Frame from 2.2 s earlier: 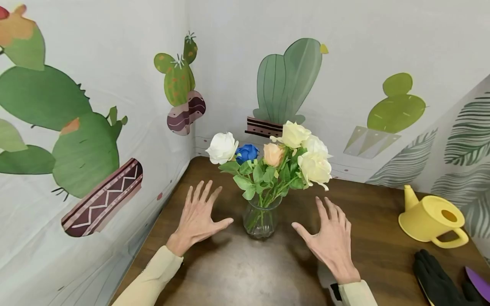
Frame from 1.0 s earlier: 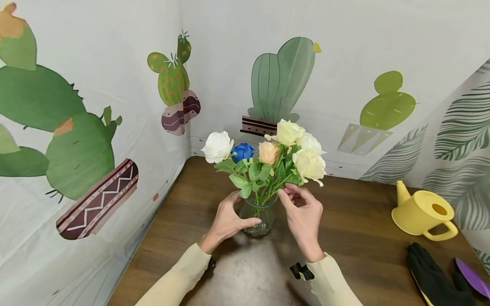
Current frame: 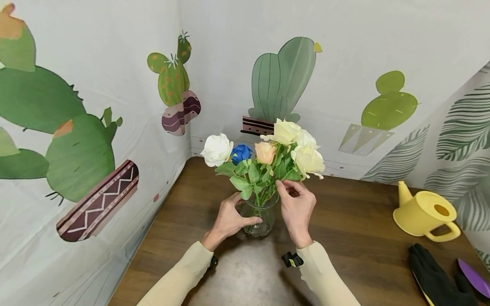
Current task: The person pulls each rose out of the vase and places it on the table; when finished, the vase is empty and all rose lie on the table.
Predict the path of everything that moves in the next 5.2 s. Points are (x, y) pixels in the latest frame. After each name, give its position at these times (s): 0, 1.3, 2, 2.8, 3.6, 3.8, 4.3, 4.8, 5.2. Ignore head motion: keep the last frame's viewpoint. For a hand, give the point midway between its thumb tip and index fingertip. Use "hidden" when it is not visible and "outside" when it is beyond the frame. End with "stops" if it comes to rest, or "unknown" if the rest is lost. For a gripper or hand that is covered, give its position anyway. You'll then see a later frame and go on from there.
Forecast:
large cream rose: (308, 159) (312, 160) (317, 152) (338, 134) (393, 116) (420, 111) (437, 125) (398, 148) (376, 171)
right hand: (280, 181) (283, 183) (288, 178) (300, 161) (336, 150) (352, 147) (376, 163) (379, 183) (371, 201)

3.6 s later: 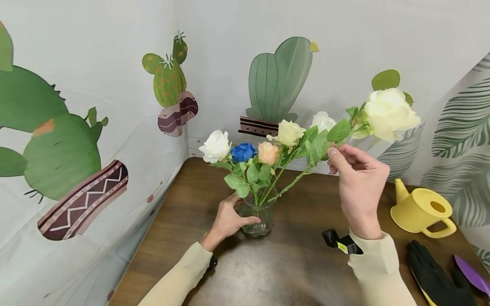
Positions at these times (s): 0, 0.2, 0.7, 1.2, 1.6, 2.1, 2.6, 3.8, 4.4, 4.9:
large cream rose: (389, 115) (417, 109) (435, 123) (395, 146) (374, 169) (367, 187) stops
right hand: (333, 149) (349, 146) (373, 161) (376, 181) (368, 199) (369, 212) (368, 216) (313, 184) (286, 170) (282, 168)

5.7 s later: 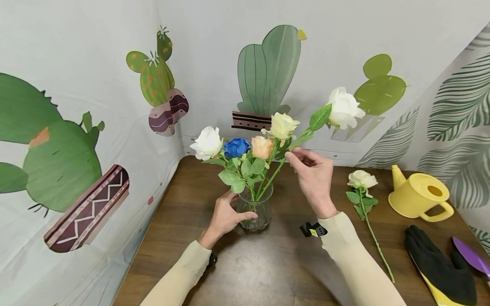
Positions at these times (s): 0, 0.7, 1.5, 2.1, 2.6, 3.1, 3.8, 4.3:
long-stemmed white rose: (345, 108) (397, 93) (441, 83) (411, 92) (384, 121) (363, 142) (345, 169) (343, 174)
right hand: (290, 152) (312, 136) (340, 135) (342, 150) (345, 171) (345, 186) (345, 209) (346, 214)

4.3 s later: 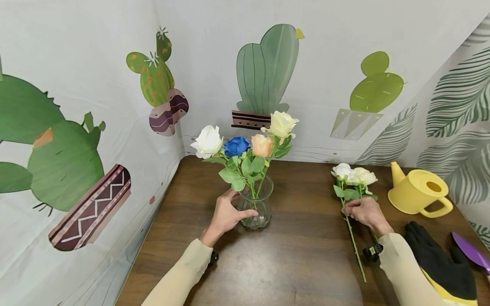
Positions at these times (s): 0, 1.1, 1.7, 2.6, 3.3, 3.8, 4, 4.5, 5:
pale yellow rose: (282, 124) (282, 124) (282, 124) (282, 124) (282, 125) (281, 124) (280, 122) (284, 118) (295, 112)
right hand: (346, 211) (338, 202) (305, 183) (271, 166) (268, 165) (267, 165) (267, 165) (271, 162) (278, 157)

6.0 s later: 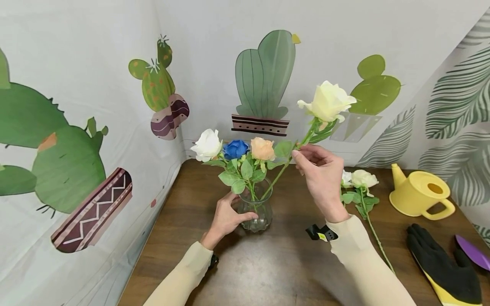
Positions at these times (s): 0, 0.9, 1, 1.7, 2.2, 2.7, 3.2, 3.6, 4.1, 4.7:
pale yellow rose: (329, 102) (387, 85) (403, 81) (382, 90) (337, 134) (320, 165) (318, 176) stops
right hand: (296, 149) (327, 138) (335, 137) (350, 150) (336, 178) (329, 199) (331, 208) (332, 212) (330, 205) (304, 191)

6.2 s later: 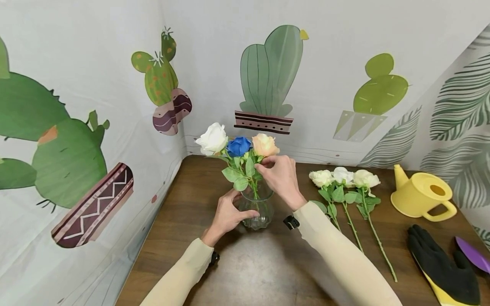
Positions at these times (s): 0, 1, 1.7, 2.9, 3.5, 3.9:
peach rose: (265, 145) (270, 141) (275, 133) (335, 114) (368, 109) (341, 123)
right hand: (258, 165) (263, 160) (267, 153) (310, 134) (337, 133) (324, 148)

